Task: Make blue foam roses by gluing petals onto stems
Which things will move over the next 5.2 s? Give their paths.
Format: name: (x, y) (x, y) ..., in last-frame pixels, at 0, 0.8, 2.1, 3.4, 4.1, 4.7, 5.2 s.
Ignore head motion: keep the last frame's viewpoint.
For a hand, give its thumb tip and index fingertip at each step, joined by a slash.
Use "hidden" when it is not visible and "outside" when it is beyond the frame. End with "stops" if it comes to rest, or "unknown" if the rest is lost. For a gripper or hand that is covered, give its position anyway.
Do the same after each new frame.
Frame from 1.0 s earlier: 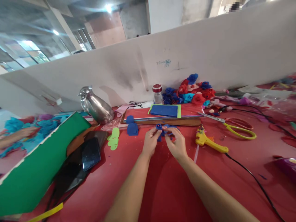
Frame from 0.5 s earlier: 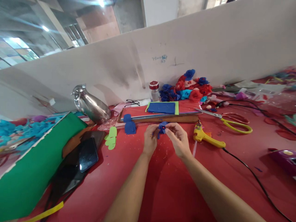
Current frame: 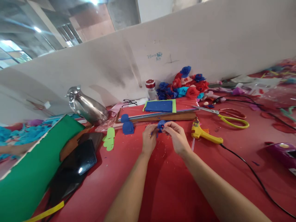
blue foam rosebud on a stem: (161, 126) (160, 125) (161, 126) (159, 124) (161, 124) (160, 125) (156, 121)
left hand: (159, 128)/(162, 128) (158, 129)/(161, 128) (159, 129)/(162, 131) (160, 127)/(163, 126) (161, 128)/(163, 127) (160, 127)/(162, 129) (157, 126)/(156, 125)

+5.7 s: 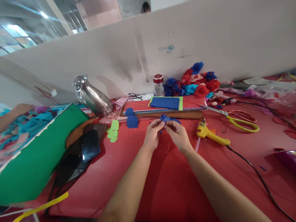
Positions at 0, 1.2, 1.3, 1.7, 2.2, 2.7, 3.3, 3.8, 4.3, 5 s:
blue foam rosebud on a stem: (164, 119) (161, 124) (161, 125) (162, 124) (163, 120) (162, 123) (155, 118) (147, 120) (156, 119) (162, 123)
blue foam petal piece: hidden (159, 130) (159, 130) (159, 130) (159, 130) (159, 130) (159, 130) (158, 132) (158, 126) (164, 123)
left hand: (165, 123)/(163, 121) (159, 122)/(159, 124) (157, 120)/(158, 124) (159, 121)/(159, 123) (165, 125)/(167, 123) (166, 125)/(169, 123) (160, 120)/(160, 120) (151, 122)/(151, 124) (160, 127)/(157, 124) (163, 128)/(161, 124)
right hand: (164, 126)/(163, 126) (166, 127)/(163, 127) (167, 127)/(164, 126) (166, 128)/(164, 127) (165, 127)/(163, 128) (167, 127)/(163, 126) (165, 127)/(162, 127) (163, 135)/(160, 137) (163, 130)/(161, 132) (167, 125)/(169, 125)

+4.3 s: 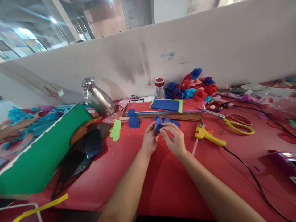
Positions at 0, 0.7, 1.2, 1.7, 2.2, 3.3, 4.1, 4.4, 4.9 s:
blue foam rosebud on a stem: (157, 120) (162, 124) (165, 123) (167, 123) (167, 123) (162, 120) stops
blue foam petal piece: (159, 125) (164, 123) (165, 124) (167, 124) (167, 124) (163, 121) stops
left hand: (160, 127)/(158, 125) (164, 128)/(161, 125) (166, 129)/(163, 125) (167, 129)/(165, 126) (165, 130)/(162, 128) (164, 128)/(162, 128) (164, 128)/(162, 129) (165, 128)/(161, 130) (165, 128)/(160, 130)
right hand: (163, 130)/(161, 131) (167, 125)/(169, 125) (167, 126)/(169, 126) (167, 126)/(171, 125) (165, 127)/(165, 128) (168, 123)/(166, 124) (164, 126)/(164, 126) stops

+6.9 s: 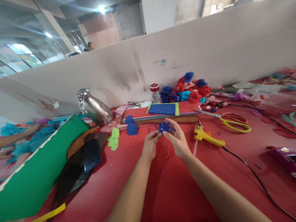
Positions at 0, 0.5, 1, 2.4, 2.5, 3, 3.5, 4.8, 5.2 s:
left hand: (163, 134)/(162, 134) (163, 133)/(161, 134) (163, 134)/(160, 128) (161, 133)/(159, 132) (161, 133)/(160, 132) (161, 134)/(160, 132) (161, 134)/(160, 131) (164, 133)/(162, 131) (166, 135)/(163, 135)
right hand: (164, 132)/(166, 120) (165, 129)/(165, 131) (167, 128)/(167, 130) (162, 133)/(162, 133) (162, 133)/(162, 133) (161, 134)/(162, 134) (162, 133)/(163, 133) (165, 131)/(165, 128) (183, 122)/(182, 120)

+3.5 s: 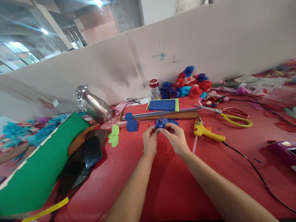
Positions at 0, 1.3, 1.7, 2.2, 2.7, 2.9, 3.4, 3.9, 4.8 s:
blue foam petal piece: (161, 124) (162, 124) (165, 126) (166, 132) stops
yellow hot glue gun: (204, 131) (204, 131) (204, 131) (203, 131) (200, 136) (186, 140) (179, 139) (182, 139) (205, 134)
left hand: (160, 129)/(159, 127) (163, 129)/(161, 126) (165, 131)/(162, 131) (165, 134)/(162, 134) (160, 133)/(162, 132) stops
right hand: (161, 129)/(162, 129) (164, 126)/(164, 124) (183, 117)/(182, 115) (210, 138)/(207, 127) (194, 141)/(196, 139) (181, 143)/(184, 146) (175, 142)/(184, 149) (177, 143)/(186, 150) (206, 137)/(207, 132)

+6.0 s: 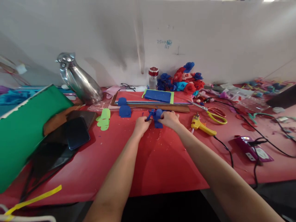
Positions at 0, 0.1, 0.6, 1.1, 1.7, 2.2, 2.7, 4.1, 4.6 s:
blue foam rosebud on a stem: (151, 115) (149, 113) (155, 108) (164, 111) stops
blue foam petal piece: (158, 120) (158, 119) (164, 113) stops
left hand: (151, 120)/(152, 120) (150, 118)/(151, 117) (156, 114)/(156, 119) (165, 119)/(163, 123) (166, 119)/(162, 123) (165, 120)/(160, 122) (163, 117)/(159, 121) (161, 118)/(161, 122) (161, 119)/(161, 122)
right hand: (159, 120)/(159, 120) (160, 120)/(160, 121) (169, 111)/(169, 112) (170, 110)/(170, 112) (169, 110)/(169, 113) (170, 110)/(169, 113) (165, 116)/(165, 117) (162, 117)/(163, 115) (164, 116)/(164, 114)

